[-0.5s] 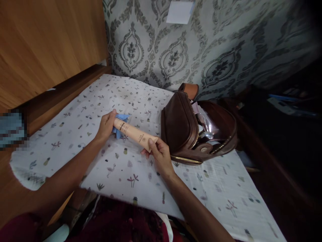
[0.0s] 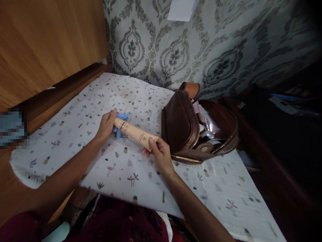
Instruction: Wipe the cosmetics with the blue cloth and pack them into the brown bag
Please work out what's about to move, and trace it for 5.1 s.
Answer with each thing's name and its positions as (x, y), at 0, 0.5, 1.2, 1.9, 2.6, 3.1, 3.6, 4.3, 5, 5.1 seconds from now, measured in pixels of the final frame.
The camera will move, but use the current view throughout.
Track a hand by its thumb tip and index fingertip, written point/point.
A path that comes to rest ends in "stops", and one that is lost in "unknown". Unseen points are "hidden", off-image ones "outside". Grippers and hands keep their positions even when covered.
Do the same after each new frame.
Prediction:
beige cosmetic tube: (136, 134) (136, 134) (135, 133) (139, 132) (152, 140) (156, 135) (147, 126) (147, 128) (150, 134) (149, 137)
blue cloth: (121, 122) (121, 122) (121, 121) (122, 120) (131, 127) (139, 131) (135, 133) (137, 132) (153, 124) (153, 120)
left hand: (117, 109)/(117, 120) (119, 109)/(118, 120) (116, 109)/(117, 120) (120, 111)/(118, 122) (133, 125)/(129, 135) (147, 150)/(147, 137) (143, 134)/(140, 136) (146, 137)/(140, 131) (150, 132)/(159, 128) (151, 128)/(160, 123)
right hand: (149, 137)/(146, 141) (150, 137)/(148, 134) (149, 137)/(147, 138) (155, 134)/(150, 133) (144, 141)/(143, 134) (142, 139)/(144, 139) (137, 144)/(146, 128) (133, 149)/(145, 129) (143, 140)/(147, 128) (141, 141)/(146, 128)

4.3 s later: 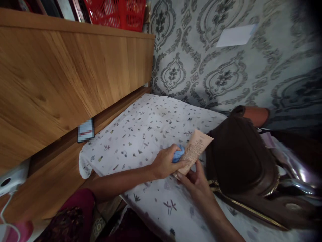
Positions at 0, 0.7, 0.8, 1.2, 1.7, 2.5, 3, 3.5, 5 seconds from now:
beige cosmetic tube: (191, 153) (195, 161) (193, 164) (184, 161) (171, 153) (181, 158) (202, 147) outside (296, 151)
blue cloth: (178, 155) (200, 151) (199, 146) (187, 140) (173, 133) (187, 142) (212, 137) hidden (310, 129)
left hand: (190, 163)/(182, 154) (195, 159)/(207, 157) (197, 155)/(209, 152) (189, 137)/(186, 130) (174, 126)/(171, 130) (183, 132)/(182, 140) (209, 128)/(199, 136) unknown
right hand: (175, 172)/(186, 153) (188, 165)/(190, 153) (185, 167)/(188, 152) (178, 174)/(184, 153) (185, 172)/(177, 164) (190, 184)/(182, 167) (198, 175)/(207, 162) outside (301, 179)/(292, 171)

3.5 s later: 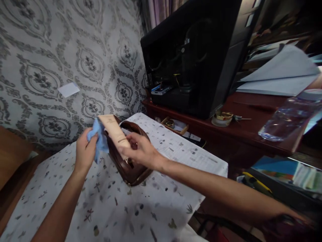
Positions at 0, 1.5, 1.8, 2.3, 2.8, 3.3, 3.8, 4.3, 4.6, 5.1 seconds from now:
beige cosmetic tube: (116, 134) (119, 138) (119, 138) (119, 139) (119, 140) stops
blue cloth: hidden (111, 129) (97, 135) (95, 148) (98, 156) (67, 170) (70, 179) (60, 191) stops
brown leather bag: (130, 161) (130, 161) (130, 161) (130, 161) (130, 161) (130, 161) (130, 153) (133, 154) stops
right hand: (116, 150)/(121, 144) (128, 149)/(128, 145) (127, 149)/(130, 146) (126, 158)/(126, 155) (128, 151)/(128, 149) (132, 137)/(131, 140) (134, 129)/(135, 127) (125, 121)/(122, 121) (123, 122)/(120, 121) (117, 125)/(117, 122)

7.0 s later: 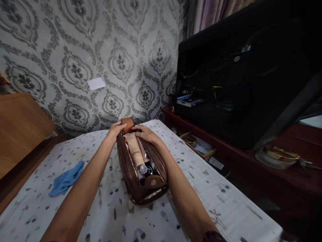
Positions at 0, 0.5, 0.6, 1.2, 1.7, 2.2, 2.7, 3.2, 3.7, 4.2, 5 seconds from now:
left hand: (128, 124)/(124, 121) (128, 123)/(127, 118) (129, 124)/(127, 120) (129, 127)/(130, 123) (132, 130)/(132, 127) (134, 144)/(140, 137) (137, 171)/(142, 150) (138, 168)/(144, 151) (134, 169)/(143, 150) (117, 132)/(116, 127) (128, 132)/(124, 134)
right hand: (135, 134)/(130, 129) (134, 130)/(131, 124) (133, 129)/(130, 125) (132, 129)/(129, 126) (133, 133)/(129, 129) (138, 143)/(131, 135) (144, 157)/(140, 143) (166, 168)/(151, 156) (146, 177)/(147, 154) stops

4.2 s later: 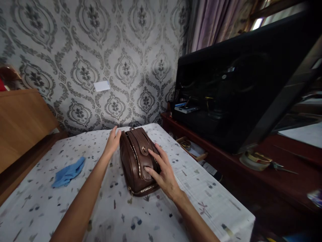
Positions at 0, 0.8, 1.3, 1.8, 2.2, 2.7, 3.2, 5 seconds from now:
left hand: (121, 131)/(120, 127) (130, 132)/(126, 134) (128, 128)/(126, 129) (125, 127)/(124, 130) (130, 125)/(127, 127) (138, 124)/(136, 123) (135, 119)/(134, 119) unknown

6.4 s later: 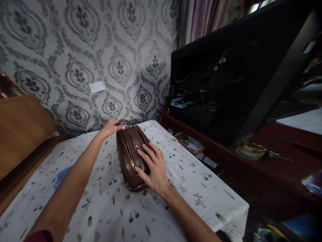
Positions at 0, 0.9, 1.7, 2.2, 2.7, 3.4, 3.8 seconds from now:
left hand: (124, 126)/(120, 129) (133, 122)/(131, 125) (123, 127)/(120, 131) (124, 132)/(122, 135) (124, 126)/(123, 129) (124, 139)/(125, 131) (124, 139)/(127, 132)

